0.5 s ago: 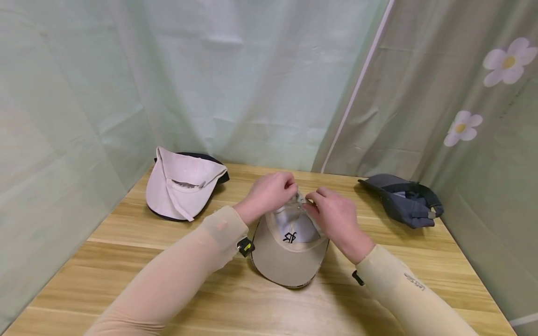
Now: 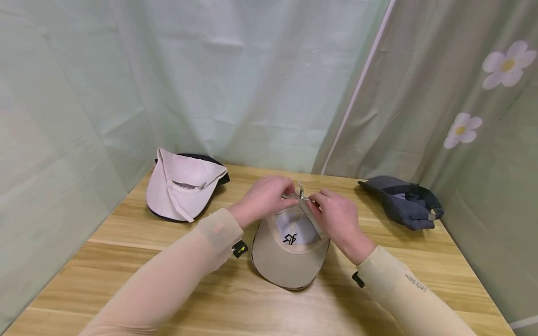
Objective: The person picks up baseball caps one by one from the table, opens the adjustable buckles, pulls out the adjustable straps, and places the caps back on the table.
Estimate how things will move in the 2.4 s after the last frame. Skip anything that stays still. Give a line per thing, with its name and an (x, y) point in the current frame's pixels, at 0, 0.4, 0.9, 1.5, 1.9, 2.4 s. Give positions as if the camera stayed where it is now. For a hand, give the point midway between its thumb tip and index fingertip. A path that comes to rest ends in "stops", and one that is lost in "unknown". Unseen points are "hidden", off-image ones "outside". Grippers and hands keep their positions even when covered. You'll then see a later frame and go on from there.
left hand: (286, 200) (286, 202) (283, 202) (284, 206) (282, 208) (276, 205)
right hand: (300, 202) (301, 202) (301, 202) (303, 203) (306, 204) (313, 204)

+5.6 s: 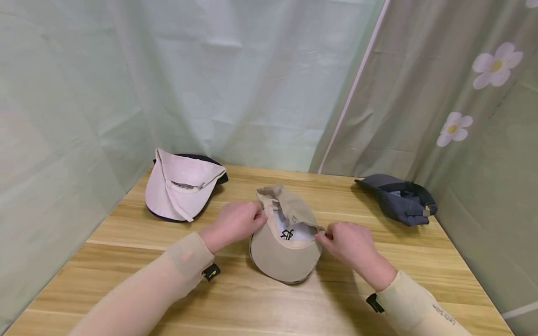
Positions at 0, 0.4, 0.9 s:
beige baseball cap: (288, 234) (282, 223) (261, 200)
left hand: (251, 219) (244, 209) (222, 185)
right hand: (318, 241) (310, 229) (291, 210)

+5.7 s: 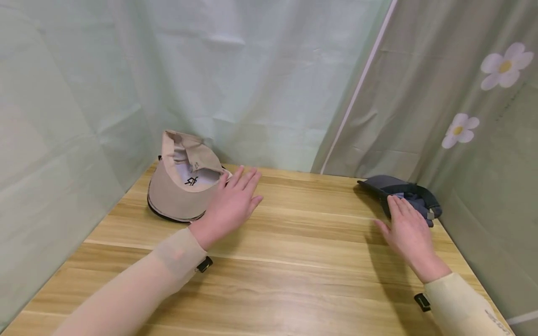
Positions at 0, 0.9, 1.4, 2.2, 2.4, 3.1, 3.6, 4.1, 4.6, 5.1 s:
dark gray baseball cap: (402, 199) (402, 199) (401, 198) (398, 197) (397, 197) (392, 197) (384, 201) (362, 204) (344, 207) (330, 211)
left hand: (251, 186) (279, 203) (286, 205) (295, 211) (296, 212) unknown
right hand: (374, 210) (385, 205) (386, 204) (383, 207) (383, 208) (382, 219) (370, 223) (354, 230) (340, 233) (331, 237)

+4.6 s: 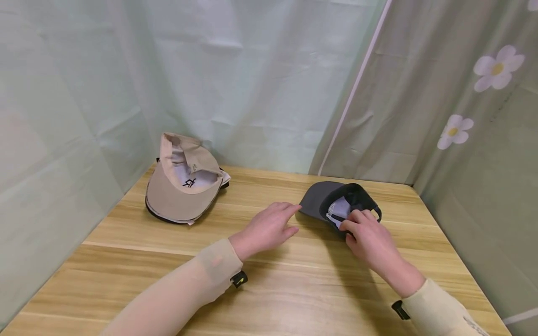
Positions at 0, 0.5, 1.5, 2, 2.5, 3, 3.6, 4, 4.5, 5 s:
dark gray baseball cap: (340, 207) (326, 211) (324, 213) (325, 217) (324, 219) (319, 220) (307, 226) (307, 226) (303, 230) (295, 237)
left hand: (291, 219) (285, 218) (288, 240) (294, 247) (299, 251) (291, 233) (272, 207) (266, 217) (262, 229) (253, 233)
right hand: (337, 233) (327, 237) (337, 241) (340, 247) (338, 246) (333, 244) (329, 235) (332, 226) (327, 235) (319, 238)

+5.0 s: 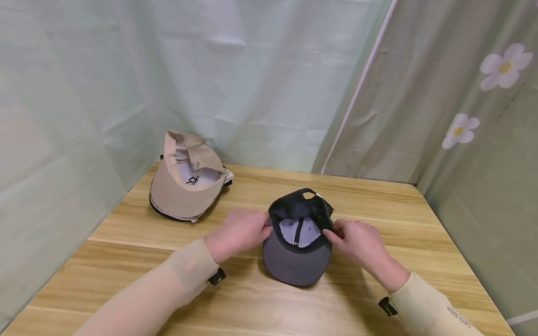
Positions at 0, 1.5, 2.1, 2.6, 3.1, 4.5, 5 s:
dark gray baseball cap: (298, 235) (295, 250) (300, 253) (302, 256) (302, 257) stops
left hand: (256, 231) (276, 211) (273, 209) (266, 208) (268, 213) (294, 228) (306, 227)
right hand: (322, 236) (316, 220) (327, 226) (329, 234) (323, 221) (314, 222) (311, 221)

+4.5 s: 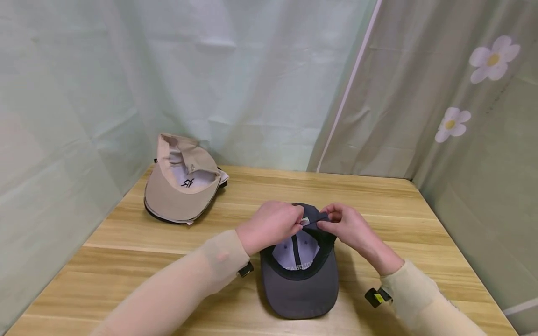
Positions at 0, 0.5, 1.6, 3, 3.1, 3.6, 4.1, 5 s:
left hand: (290, 227) (302, 226) (292, 216) (285, 215) (284, 215) (279, 210) (280, 211) (284, 202)

